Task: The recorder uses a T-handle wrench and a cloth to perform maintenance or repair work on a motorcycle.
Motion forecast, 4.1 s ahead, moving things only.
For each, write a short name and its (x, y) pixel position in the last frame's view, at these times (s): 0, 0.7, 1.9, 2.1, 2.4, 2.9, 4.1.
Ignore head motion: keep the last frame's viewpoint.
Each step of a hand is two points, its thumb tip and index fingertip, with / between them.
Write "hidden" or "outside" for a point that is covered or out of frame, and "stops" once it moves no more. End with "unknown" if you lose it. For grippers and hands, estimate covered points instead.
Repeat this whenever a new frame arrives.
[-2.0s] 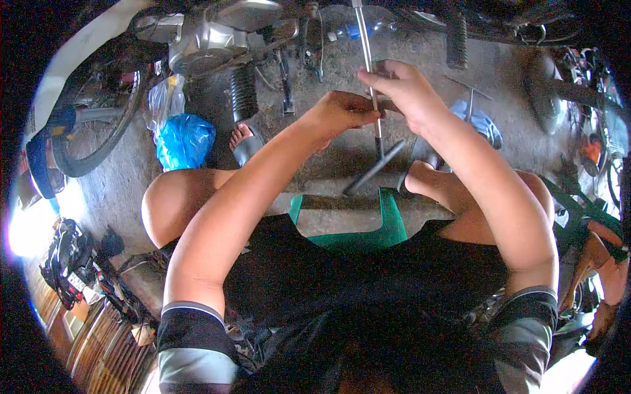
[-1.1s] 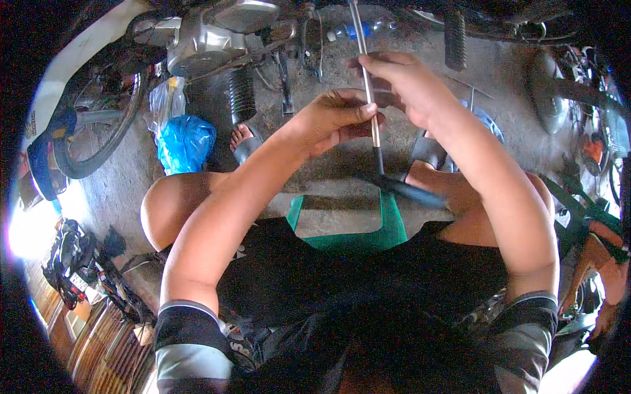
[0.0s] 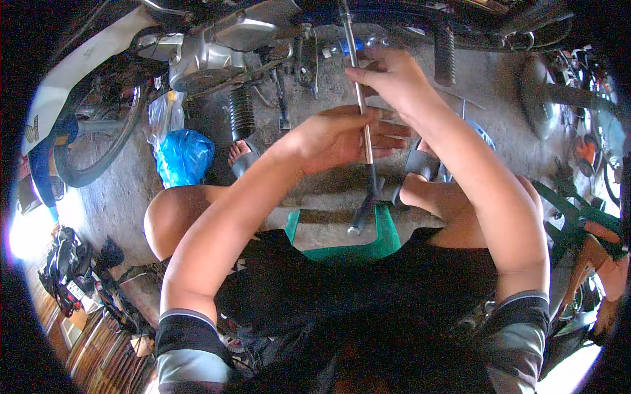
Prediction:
T-handle socket wrench with black grip: (363, 112) (356, 107) (359, 115) (361, 124) (359, 127) (352, 121) (337, 128)
left hand: (377, 113)/(396, 118) (365, 144)/(368, 135) (350, 177)/(358, 200) (359, 172)/(361, 195) (358, 172)/(353, 191) (349, 167)/(343, 180) (334, 219)/(315, 215)
right hand: (347, 70)/(354, 70) (343, 232)/(322, 193) (325, 275)/(334, 255) (357, 265)/(355, 250) (406, 251)/(382, 233) (410, 250)/(390, 228) (320, 135)/(331, 143)

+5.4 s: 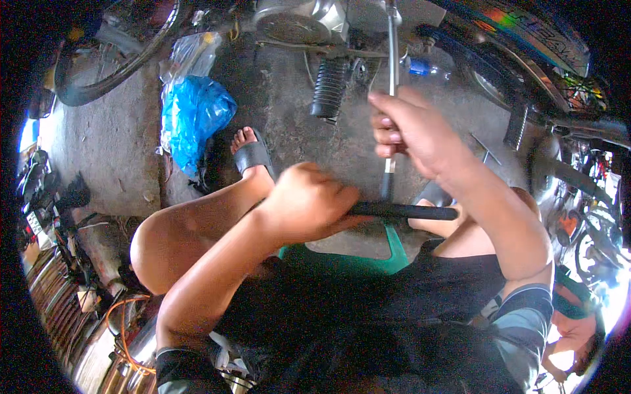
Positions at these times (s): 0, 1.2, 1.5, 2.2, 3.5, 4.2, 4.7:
T-handle socket wrench with black grip: (392, 113) (379, 108) (379, 108) (374, 97) (381, 98) (386, 106) (393, 104)
left hand: (352, 218)/(333, 202) (222, 132)/(254, 170) (284, 126)/(275, 175) (361, 180)/(332, 185) (358, 151)/(391, 168) (360, 87)/(356, 104) (398, 157)/(385, 141)
right hand: (370, 97)/(379, 107) (369, 183)/(378, 169) (353, 178)/(366, 174) (359, 181)/(365, 169) (388, 99)/(363, 84) (385, 94)/(371, 96) (375, 94)/(378, 92)

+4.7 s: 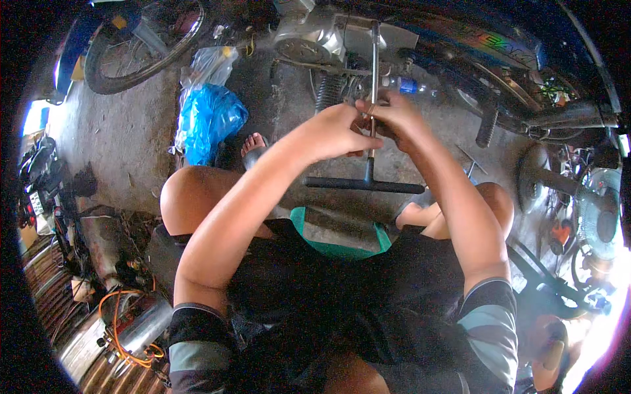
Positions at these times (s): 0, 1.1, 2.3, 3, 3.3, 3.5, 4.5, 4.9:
T-handle socket wrench with black grip: (374, 108) (360, 110) (360, 115) (356, 116) (343, 114) (351, 109) (355, 110) (357, 107)
left hand: (377, 147)/(368, 138) (364, 132)/(364, 128) (372, 110)/(375, 113) (375, 95)/(378, 99) (366, 94)/(371, 97) (367, 95)/(372, 96) (372, 87)/(373, 90) (378, 83)/(378, 88)
right hand: (360, 101)/(364, 101) (356, 78)/(354, 78) (366, 70)/(363, 71) (369, 66)/(362, 67) (372, 58)/(362, 65) (367, 65)/(355, 65) (354, 56)/(358, 68) (363, 59)/(367, 62)

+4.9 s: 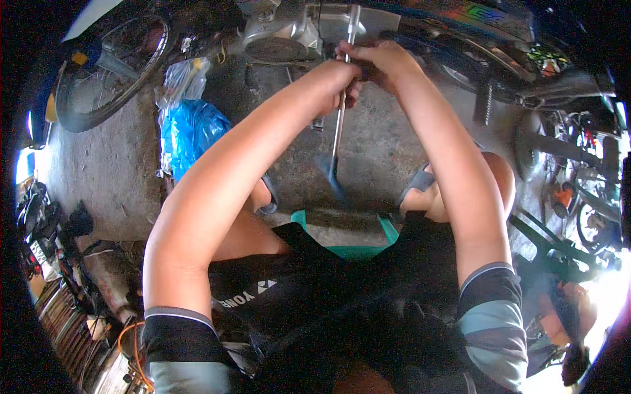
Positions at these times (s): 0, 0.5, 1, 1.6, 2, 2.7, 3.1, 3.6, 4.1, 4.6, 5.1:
T-handle socket wrench with black grip: (343, 100) (328, 131) (275, 111) (274, 105) (284, 89) (316, 140) (341, 119) (342, 132) (347, 147) (371, 121) (355, 126)
small metal bolt: hidden hidden hidden hidden (372, 39) (430, 97) (416, 111) (389, 126) (375, 126) (411, 118) (403, 117)
light blue cloth: hidden (460, 184) (460, 184) (460, 184) (460, 184) (460, 184) (460, 184) (460, 184) (460, 184) (501, 186) (503, 218)
left hand: (362, 72)/(362, 77) (354, 95)/(355, 109) (289, 91)/(293, 87) (296, 59)/(303, 63) (295, 64)/(303, 62) (336, 102)/(337, 122) (376, 119)/(368, 119) (381, 136)/(376, 131) (375, 135)/(368, 130) (413, 127)/(405, 118) (401, 128)/(393, 125)
right hand: (342, 49)/(346, 51) (340, 64)/(347, 67) (351, 12)/(347, 19) (372, 5)/(380, 14) (378, 43)/(394, 46) (439, 106)/(437, 92) (426, 118)/(429, 98) (429, 151)/(424, 112) (497, 177)/(502, 172) (519, 198)/(519, 192) (533, 178)/(534, 166)

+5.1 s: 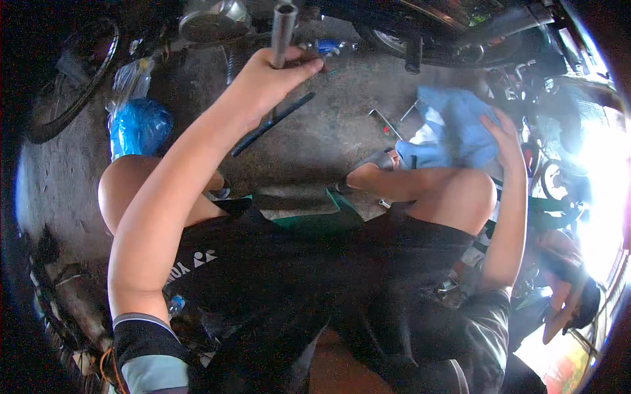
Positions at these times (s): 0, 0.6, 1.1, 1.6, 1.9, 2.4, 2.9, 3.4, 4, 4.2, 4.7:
T-handle socket wrench with black grip: (277, 74) (284, 105) (286, 87) (258, 75) (278, 73) (279, 88) (294, 85) (292, 74) (300, 63) (297, 93) (303, 107)
small metal bolt: (324, 58) (326, 77) (327, 60) hidden hidden hidden hidden hidden hidden hidden hidden
light blue cloth: (450, 130) (329, 113) (323, 99) (332, 94) (324, 110) (323, 121) (322, 117) (327, 117) (329, 106) (324, 110) (343, 100)
left hand: (322, 66)/(317, 69) (322, 91)/(313, 93) (325, 70)/(320, 78) (300, 66)/(290, 72) (327, 64)/(323, 54) (325, 81)/(310, 85) (329, 60)/(320, 70) (336, 69)/(327, 68) (337, 46)/(327, 63) (323, 58)/(317, 73) (342, 60)/(341, 72)
right hand: (482, 115)/(482, 107) (366, 83)/(348, 78) (337, 72)/(324, 65) (368, 54)/(362, 46) (338, 72)/(333, 68) (330, 85)/(330, 66) (333, 62)/(329, 57) (337, 66)/(325, 67) (337, 45)/(325, 53) (335, 56)/(331, 60) (350, 66)/(354, 58)

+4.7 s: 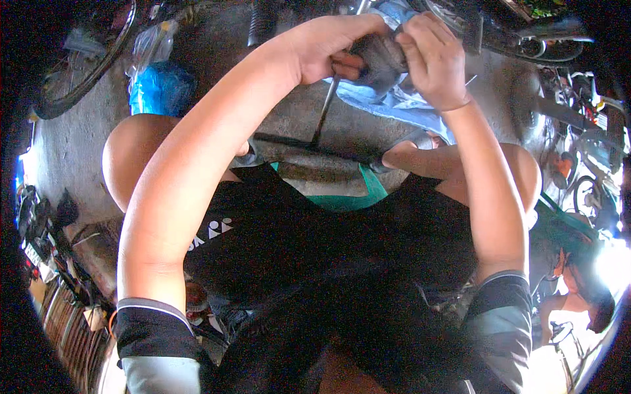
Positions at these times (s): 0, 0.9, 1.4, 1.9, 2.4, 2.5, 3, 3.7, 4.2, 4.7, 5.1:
T-handle socket wrench with black grip: (338, 77) (316, 78) (316, 93) (316, 73) (313, 66) (315, 65) (322, 75) (317, 79) (309, 72) (307, 79) (307, 141)
small metal bolt: hidden hidden hidden (370, 50) (400, 19) (388, 27) (389, 40) (380, 31) outside hidden hidden
light blue cloth: (386, 74) (367, 87) (368, 92) (373, 93) (375, 72) (377, 71) (372, 74) (347, 58) (346, 60) (346, 55) (323, 62)
left hand: (388, 26)/(387, 40) (350, 32)/(359, 44) (347, 38)/(357, 49) (358, 48)/(352, 54) (340, 52)/(297, 11) (340, 54)/(296, 13) (345, 69)/(320, 24) (333, 68)/(304, 22) (340, 37)/(338, 70) (335, 42)/(332, 75) (340, 141)/(335, 137)
right hand: (397, 35)/(404, 25) (378, 43)/(381, 29) (372, 55)/(370, 37) (386, 48)/(380, 37) (410, 23)/(409, 2) (398, 29)/(400, 12) (388, 44)/(394, 27) (367, 46)/(371, 27) (324, 2)/outside outside (334, 56)/(339, 31)

